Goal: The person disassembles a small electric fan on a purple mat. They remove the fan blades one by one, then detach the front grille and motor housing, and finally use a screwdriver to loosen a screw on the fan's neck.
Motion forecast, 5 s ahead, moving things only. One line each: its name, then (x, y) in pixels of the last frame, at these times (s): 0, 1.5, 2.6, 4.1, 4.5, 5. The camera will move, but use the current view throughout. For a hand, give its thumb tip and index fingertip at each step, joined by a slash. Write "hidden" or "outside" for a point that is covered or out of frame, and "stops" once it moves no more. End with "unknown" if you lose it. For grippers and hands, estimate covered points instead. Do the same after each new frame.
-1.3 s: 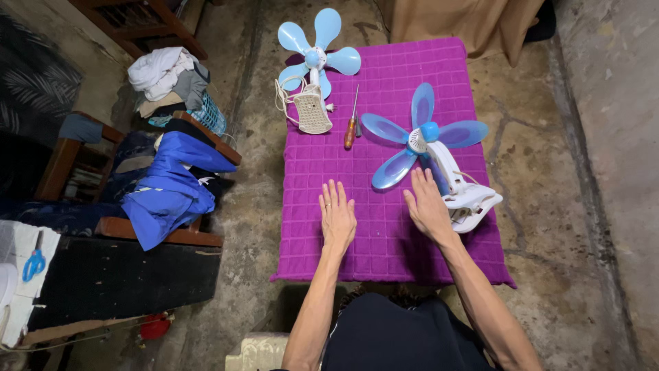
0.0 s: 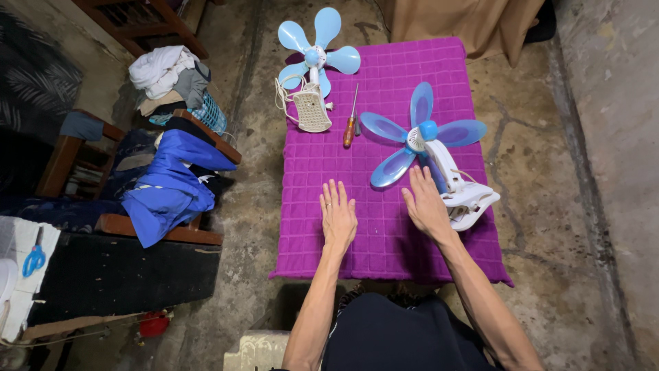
clip fan with translucent blue blades: (426, 143) (437, 149) (387, 164) (375, 115) (394, 103) (411, 86)
left hand: (352, 200)/(338, 183) (447, 157)/(435, 163) (389, 186)/(384, 181) (424, 205)/(419, 181) (419, 211)/(408, 210) (215, 144)/(220, 147)
right hand: (404, 191)/(414, 169) (487, 190)/(493, 180) (440, 168)/(454, 148) (402, 136)/(394, 141) (417, 127)/(409, 130) (431, 116)/(419, 119)

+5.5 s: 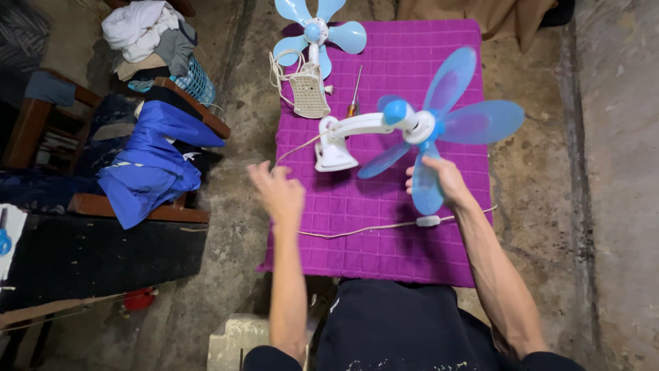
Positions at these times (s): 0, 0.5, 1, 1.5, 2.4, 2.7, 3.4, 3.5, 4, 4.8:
clip fan with translucent blue blades: (410, 124) (387, 168) (390, 174) (390, 173) (389, 176) (389, 175) (390, 173) (398, 164) (419, 148) (408, 121)
left hand: (290, 183)/(287, 175) (400, 177)/(371, 170) (405, 177)/(386, 172) (402, 175)/(387, 176) (402, 173)/(389, 180) (403, 174)/(390, 180) (412, 176)/(369, 150) (417, 185)/(371, 152) (395, 207)/(367, 178) (388, 172)/(371, 168)
right hand: (427, 158)/(417, 162) (406, 202)/(396, 202) (396, 196)/(389, 199) (393, 200)/(388, 203) (392, 203)/(389, 209) (392, 199)/(385, 203) (401, 191)/(395, 181) (407, 181)/(402, 170) (418, 161)/(417, 149) (450, 226)/(450, 221)

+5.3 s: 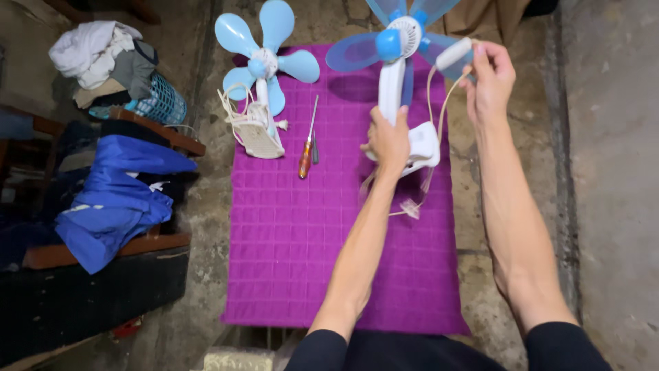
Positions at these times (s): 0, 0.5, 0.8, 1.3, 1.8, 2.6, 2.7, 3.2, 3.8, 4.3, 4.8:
clip fan with translucent blue blades: (396, 43) (387, 39) (396, 44) (404, 46) (393, 74) stops
clip fan with opaque light blue blades: (263, 69) (263, 69) (263, 69) (277, 59) (267, 57) (310, 229) (309, 228) (321, 235) (322, 239) (328, 232) (326, 232)
light blue fan blade: (301, 66) (301, 66) (301, 66) (301, 66) (312, 50) (360, 210) (359, 218) (366, 259) (362, 274) (368, 268) (368, 274)
light blue fan blade: (276, 23) (276, 23) (276, 23) (276, 23) (279, 3) (302, 176) (314, 175) (355, 205) (362, 215) (372, 215) (373, 217)
light blue fan blade: (235, 34) (235, 34) (235, 34) (235, 34) (231, 16) (262, 210) (269, 204) (304, 206) (310, 207) (323, 201) (326, 202)
left hand: (403, 109)/(381, 109) (398, 89)/(379, 94) (404, 90)/(382, 89) (289, 74)/(261, 69) (277, 83)/(262, 86) (328, 271)/(309, 267) (316, 271)/(299, 262) (296, 234)/(297, 230) (332, 259)/(296, 243) (344, 242)/(319, 229) (342, 237)/(326, 230)
right hand: (478, 48)/(474, 47) (409, 58)/(407, 53) (412, 62)/(406, 66) (415, 48)/(406, 61) (434, 60)/(444, 53) (368, 222)/(365, 212) (365, 231)/(362, 222) (366, 266)/(364, 260) (349, 259)/(352, 240) (346, 252)/(346, 246) (345, 261)/(344, 265)

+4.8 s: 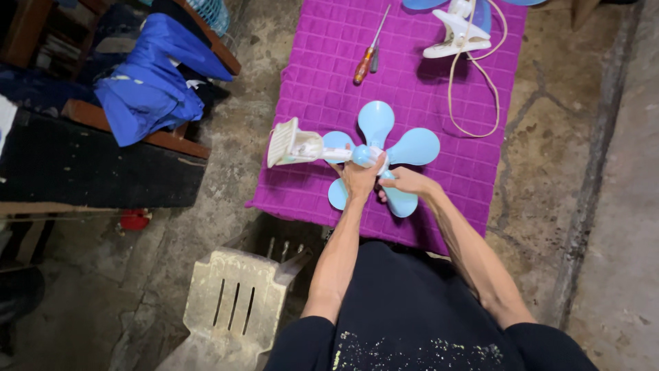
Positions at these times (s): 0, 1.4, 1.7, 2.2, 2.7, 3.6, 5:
clip fan with opaque light blue blades: (366, 156) (364, 154) (365, 153) (364, 152) (353, 151) (357, 149) (355, 139)
light blue fan blade: (401, 198) (400, 203) (405, 199) (413, 198) (450, 178) (455, 169) (455, 169)
light blue fan blade: (416, 146) (419, 153) (420, 151) (418, 147) (411, 147) (389, 188) (385, 183)
light blue fan blade: (376, 122) (383, 126) (382, 124) (379, 120) (378, 122) (394, 138) (402, 138)
left hand: (385, 155)/(367, 152) (384, 154)/(367, 152) (386, 153)/(369, 152) (384, 152)/(363, 144) (373, 153)/(360, 152) (368, 169)/(361, 152) (372, 141)/(360, 140)
right hand: (381, 182)/(377, 188) (378, 188)/(376, 194) (383, 190)/(383, 195) (396, 179)/(392, 182) (448, 163)/(449, 159) (379, 185)/(374, 175) (368, 173)/(364, 180)

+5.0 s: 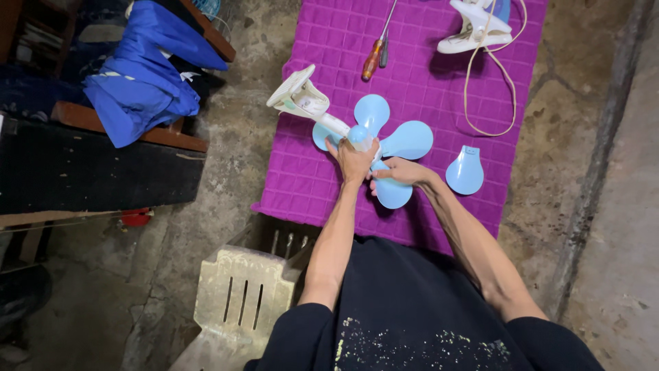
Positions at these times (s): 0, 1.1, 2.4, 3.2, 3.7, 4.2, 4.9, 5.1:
clip fan with opaque light blue blades: (359, 139) (360, 144) (364, 142) (359, 128) (354, 135) (377, 131) (375, 135) (373, 135)
light blue fan blade: (392, 189) (386, 196) (379, 200) (424, 178) (445, 176) (452, 170) stops
light blue fan blade: (410, 140) (408, 148) (412, 155) (411, 132) (407, 148) (414, 178) (394, 185) (391, 185)
left hand: (377, 141)/(364, 139) (376, 145)/(366, 145) (381, 148)/(373, 145) (376, 129)/(362, 124) (372, 141)/(360, 133) (390, 150)/(385, 133) (388, 151)/(375, 126) (384, 154)/(371, 130)
right hand: (373, 174)/(369, 181) (371, 180)/(365, 184) (371, 179)/(364, 180) (424, 156)/(427, 156) (444, 139)/(459, 131) (411, 163)/(396, 151) (390, 173)/(389, 157) (387, 172)/(387, 157)

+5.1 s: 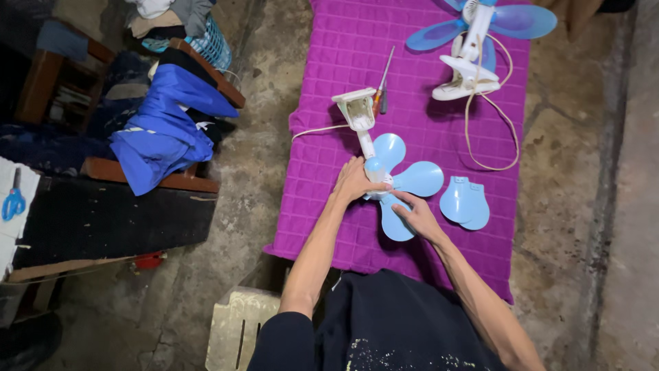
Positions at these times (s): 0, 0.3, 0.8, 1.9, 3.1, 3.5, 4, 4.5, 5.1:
clip fan with opaque light blue blades: (377, 172) (375, 178) (379, 182) (390, 182) (382, 168) (384, 172) (385, 169) stops
light blue fan blade: (397, 220) (396, 223) (390, 229) (391, 233) (387, 219) (387, 223) (388, 222) (386, 221) (408, 240)
left hand: (389, 190)/(375, 167) (292, 133)/(291, 134) (283, 109)/(276, 101) (334, 104)/(325, 118) (396, 185)/(382, 166) stops
right hand: (393, 207)/(392, 192) (393, 209)/(392, 196) (391, 214)/(391, 203) (394, 220)/(396, 206) (384, 203)/(376, 207) (382, 205)/(380, 208) (384, 204)/(379, 204) (382, 204)/(379, 204) (400, 222)/(408, 217)

